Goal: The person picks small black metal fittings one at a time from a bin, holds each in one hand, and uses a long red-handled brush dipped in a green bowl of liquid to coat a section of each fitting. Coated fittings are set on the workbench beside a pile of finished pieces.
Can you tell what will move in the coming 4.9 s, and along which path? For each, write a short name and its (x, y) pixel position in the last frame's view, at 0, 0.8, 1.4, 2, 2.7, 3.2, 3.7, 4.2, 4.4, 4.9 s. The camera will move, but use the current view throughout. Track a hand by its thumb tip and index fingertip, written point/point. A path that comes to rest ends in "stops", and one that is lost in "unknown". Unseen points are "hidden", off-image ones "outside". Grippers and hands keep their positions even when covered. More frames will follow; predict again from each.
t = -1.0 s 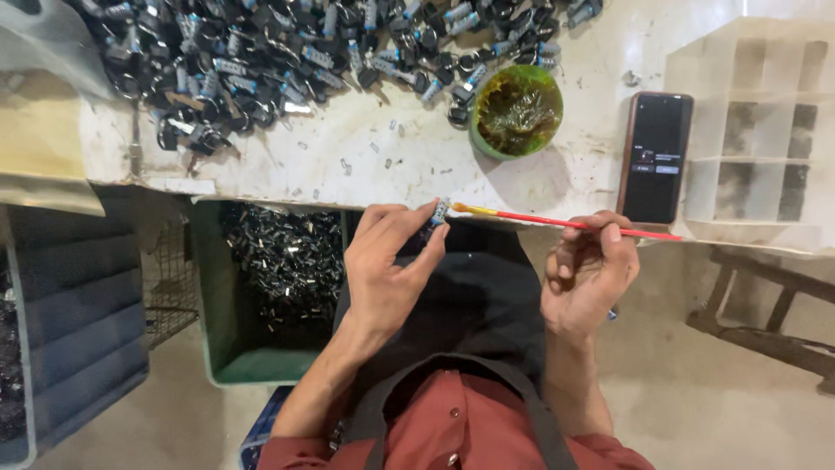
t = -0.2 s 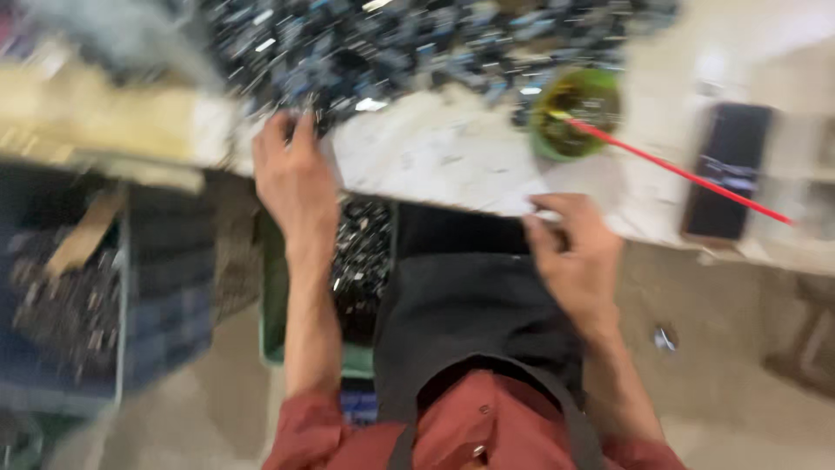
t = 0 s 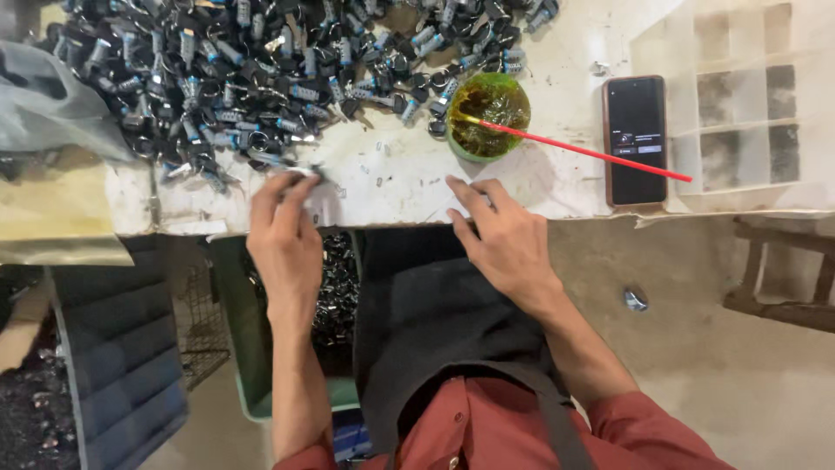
long red-handled brush: (574, 149) (574, 149) (574, 149) (574, 149) (574, 149) (574, 149) (574, 149) (594, 151) (574, 213) (553, 214)
grey-blue lock cylinder with black key: hidden (289, 177) (349, 228) (378, 225) (406, 236) (433, 240) (454, 241) (426, 237) (413, 231) (418, 231)
grey-blue lock cylinder with black key: (307, 174) (353, 153) stops
left hand: (298, 207)/(311, 178) (300, 186)/(277, 175) (342, 230)/(345, 210) (381, 241)/(370, 215) (410, 249)/(398, 222) (436, 253)/(420, 228) (447, 256)/(437, 241) (429, 249)/(413, 225) (419, 242)/(402, 219) (418, 245)/(399, 223)
right hand: (453, 216)/(451, 185) (460, 204)/(460, 191) (451, 211)/(453, 187) (421, 237)/(419, 177) (464, 208)/(463, 199) (468, 227)/(470, 220) (466, 246)/(473, 233) (643, 164)/(616, 157) (645, 209)/(612, 210) (634, 211)/(601, 211)

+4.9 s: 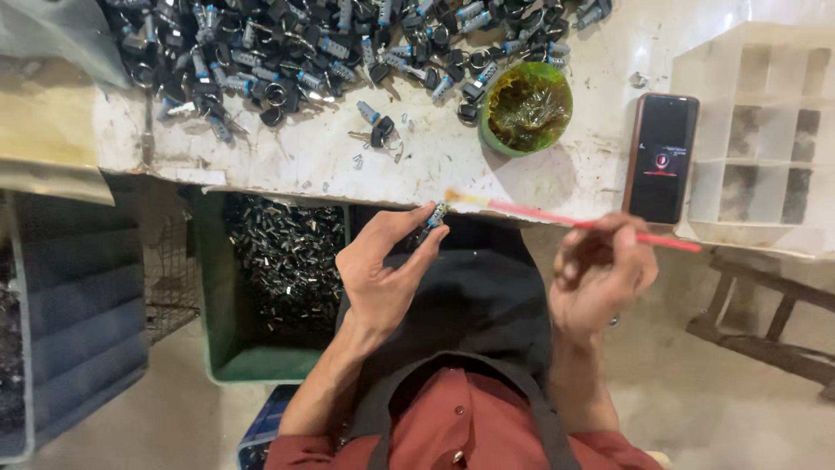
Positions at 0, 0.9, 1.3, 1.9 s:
long red-handled brush: (573, 222) (605, 161) stops
grey-blue lock cylinder with black key: (376, 123) (334, 183) (448, 243) (464, 244)
left hand: (432, 231)/(418, 205) (330, 188)/(312, 176) (438, 253)/(440, 239) (456, 249)/(452, 241)
right hand: (655, 232)/(621, 227) (476, 246)/(478, 234) (472, 257)/(475, 247) (474, 251)/(484, 244)

